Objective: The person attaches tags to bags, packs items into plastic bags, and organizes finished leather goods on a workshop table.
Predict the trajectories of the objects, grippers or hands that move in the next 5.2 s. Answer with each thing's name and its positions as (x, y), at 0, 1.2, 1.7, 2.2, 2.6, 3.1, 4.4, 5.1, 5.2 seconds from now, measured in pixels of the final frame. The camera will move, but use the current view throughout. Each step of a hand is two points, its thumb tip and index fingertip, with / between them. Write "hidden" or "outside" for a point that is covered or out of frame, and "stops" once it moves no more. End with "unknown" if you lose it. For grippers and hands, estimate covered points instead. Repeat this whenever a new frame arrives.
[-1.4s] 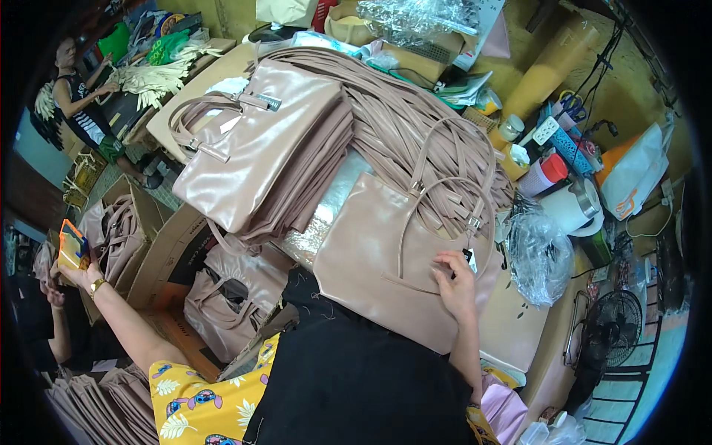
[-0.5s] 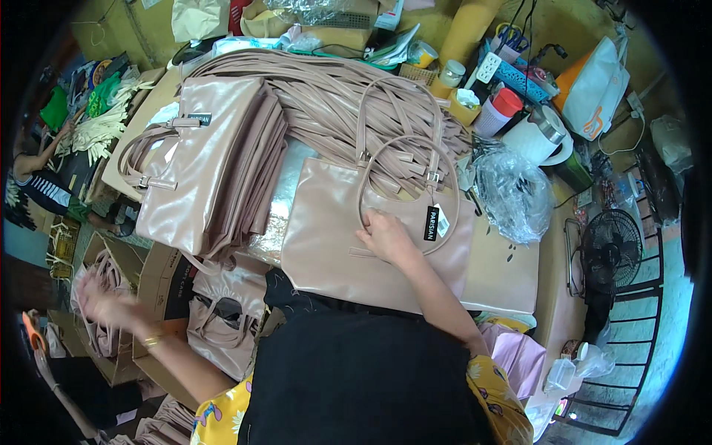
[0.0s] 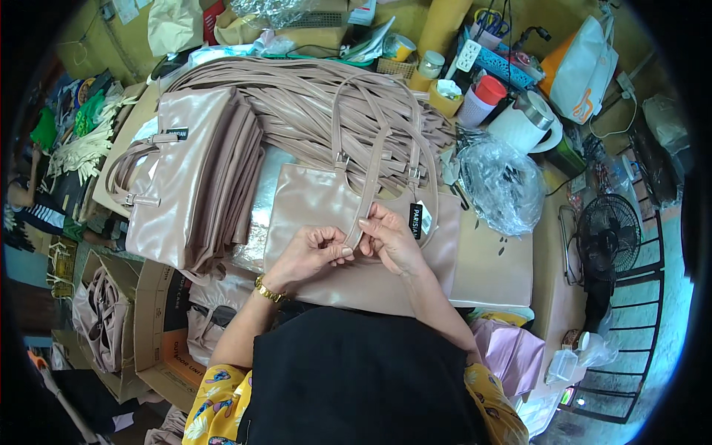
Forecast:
pink leather tote bag with black tag: (362, 247) (363, 232) (360, 238) (363, 241) stops
pink leather handle strap: (421, 145) (434, 142) (432, 149) (428, 132) (437, 126) (430, 123) (433, 146) (438, 172) (438, 172)
left hand: (348, 247)/(350, 248) (344, 168)/(341, 154) (354, 170)/(353, 167) (346, 178)/(339, 172) (339, 173)/(335, 168) (335, 169)/(330, 161) (332, 171)/(335, 164) (341, 176)/(343, 172) (340, 174)/(342, 173)
right hand: (360, 221)/(362, 219) (349, 192)/(346, 182) (347, 215)/(349, 210) (371, 166)/(372, 163) (360, 138)/(360, 138) (350, 150)/(350, 151) (338, 199)/(331, 191) (341, 148)/(343, 153) (342, 148)/(343, 152)

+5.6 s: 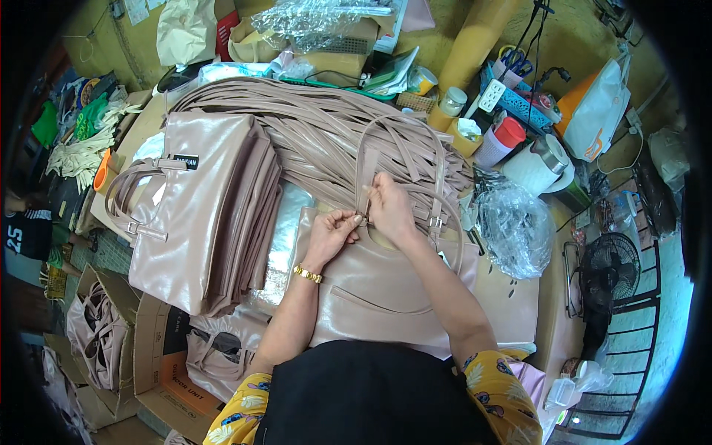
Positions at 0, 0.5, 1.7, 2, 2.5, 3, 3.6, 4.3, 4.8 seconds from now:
right hand: (367, 188)/(371, 192) (374, 178)/(375, 188) (356, 261)/(358, 254) (342, 259)/(347, 259) (374, 211)/(368, 207) (364, 202)/(362, 199) (363, 203)/(361, 201) (367, 214)/(368, 211) (362, 220)/(360, 215)

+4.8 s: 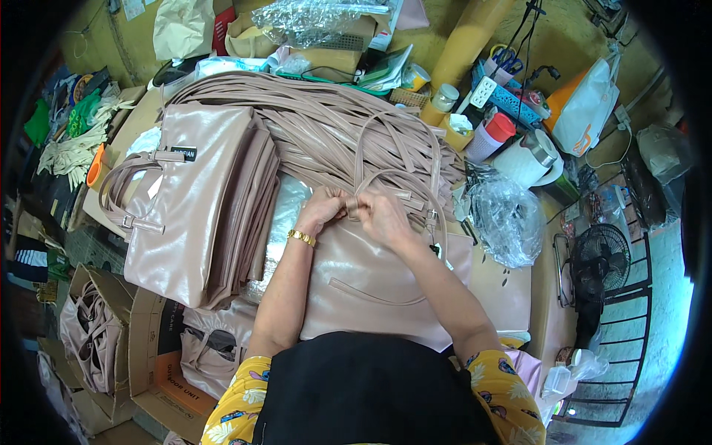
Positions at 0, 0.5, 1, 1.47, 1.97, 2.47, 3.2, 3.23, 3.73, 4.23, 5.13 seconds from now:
pink leather tote bag with black tag: (376, 271) (376, 272) (379, 277) (381, 278) (380, 281) (378, 282) (381, 283) (381, 282) (378, 286) (399, 288) (372, 279)
pink leather handle strap: (443, 219) (442, 220) (439, 225) (437, 229) (440, 225) (440, 221) (439, 218) (440, 217) (437, 225) (453, 217) (422, 141)
small pale wiping rag: (461, 202) (461, 202) (461, 202) (461, 202) (466, 205) (360, 228) (355, 217) (355, 216) (404, 234) (435, 238) (499, 245)
left hand: (352, 201)/(351, 206) (352, 201)/(352, 207) (348, 195)/(345, 203) (349, 198)/(346, 204) (347, 231)/(358, 208) (355, 202)/(350, 214) (345, 206)/(348, 212) (345, 206)/(348, 212) (348, 206)/(346, 206) (399, 170)/(397, 175) (403, 206)/(396, 203)
right hand: (359, 210)/(356, 206) (359, 218)/(360, 209) (353, 226)/(352, 222) (375, 245)/(371, 241) (468, 204)/(471, 202) (364, 236)/(361, 226) (356, 222)/(354, 219) (357, 223)/(355, 221) (396, 244)/(395, 239) (416, 179)/(421, 169) (441, 290)/(434, 285)

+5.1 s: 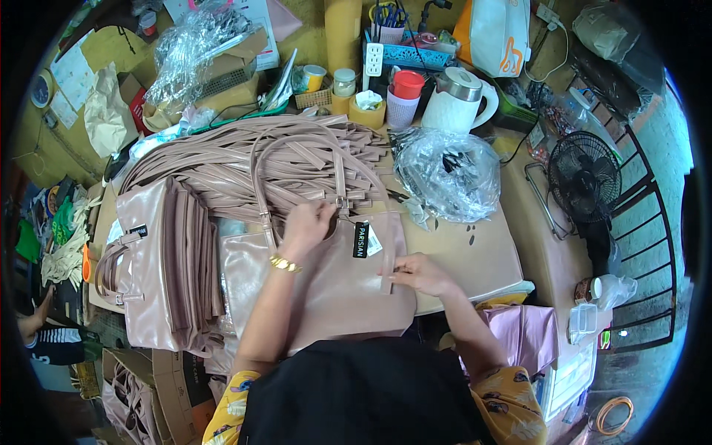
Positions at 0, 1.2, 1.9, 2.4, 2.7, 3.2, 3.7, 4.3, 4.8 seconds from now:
pink leather handle strap: (317, 138) (315, 127) (321, 130) (320, 130) (314, 130) (317, 115) (303, 113) (312, 119) (306, 122)
left hand: (326, 205)/(321, 205) (344, 234)/(346, 230) (336, 211)/(337, 218) (338, 216)/(338, 220) (342, 224)/(340, 227) (347, 245)/(344, 240) (347, 246)/(346, 241) (340, 223)/(346, 216) (346, 232)/(349, 224)
right hand: (393, 274)/(386, 271) (356, 226)/(358, 226) (357, 229)/(361, 225) (373, 235)/(379, 234) (379, 212)/(387, 208) (380, 176)/(378, 169) (335, 181)/(340, 174) (369, 215)/(371, 188) (362, 259)/(355, 252)

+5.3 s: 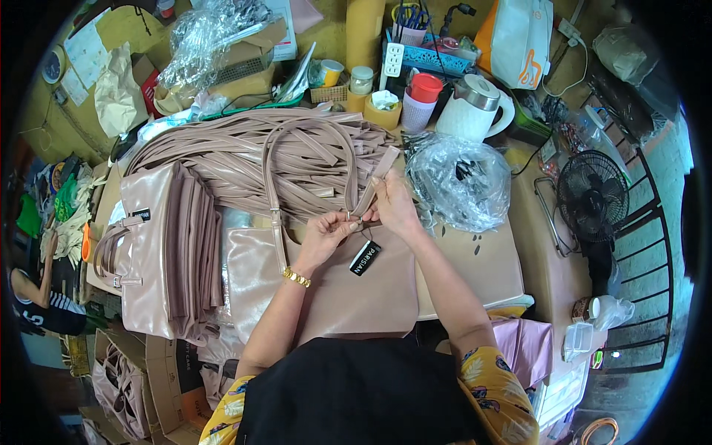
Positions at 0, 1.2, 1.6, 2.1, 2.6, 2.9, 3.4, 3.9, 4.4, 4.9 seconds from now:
left hand: (354, 224)/(355, 220) (349, 217)/(343, 229) (339, 213)/(342, 223) (350, 209)/(346, 221) (351, 235)/(347, 221) (356, 227)/(348, 224) (353, 229)/(347, 224) (356, 229)/(350, 219) (344, 200)/(348, 215) (353, 198)/(352, 206)
right hand: (374, 180)/(377, 186) (371, 204)/(373, 201) (353, 231)/(348, 222) (382, 233)/(393, 213) (367, 219)/(368, 221) (353, 203)/(357, 205) (356, 220)/(359, 213) (356, 207)/(365, 208) (345, 245)/(351, 229) (355, 244)/(353, 239)

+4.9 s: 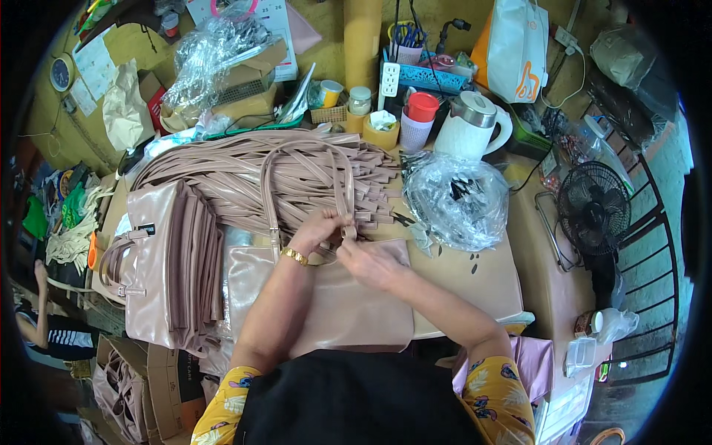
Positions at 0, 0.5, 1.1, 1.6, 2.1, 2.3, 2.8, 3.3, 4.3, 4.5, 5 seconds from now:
pink leather tote bag with black tag: (323, 300) (324, 302) (325, 271) (322, 275) (325, 283) (326, 281) (325, 283) (321, 283) (320, 283) (320, 284) (314, 283)
pink leather handle strap: (305, 142) (319, 137) (298, 123) (292, 130) (293, 135) (295, 132) (295, 133) (286, 135) hidden hidden (286, 143)
left hand: (352, 218)/(351, 226) (303, 136)/(307, 130) (248, 219)/(238, 203) (250, 318)/(250, 305) (252, 326)/(255, 316) (277, 326)/(279, 321) (272, 317)/(273, 310) (268, 320)/(263, 315) (253, 327)/(255, 319) (250, 326)/(251, 323) (232, 340)/(227, 339)
right hand: (352, 263)/(350, 258) (359, 293)/(358, 282) (406, 232)/(418, 219) (412, 296)/(409, 278) (426, 311)/(415, 293) (366, 326)/(355, 300) (384, 301)/(378, 296) (386, 298)/(378, 295) (421, 300)/(411, 294) (422, 300)/(415, 296) (442, 255)/(435, 249)

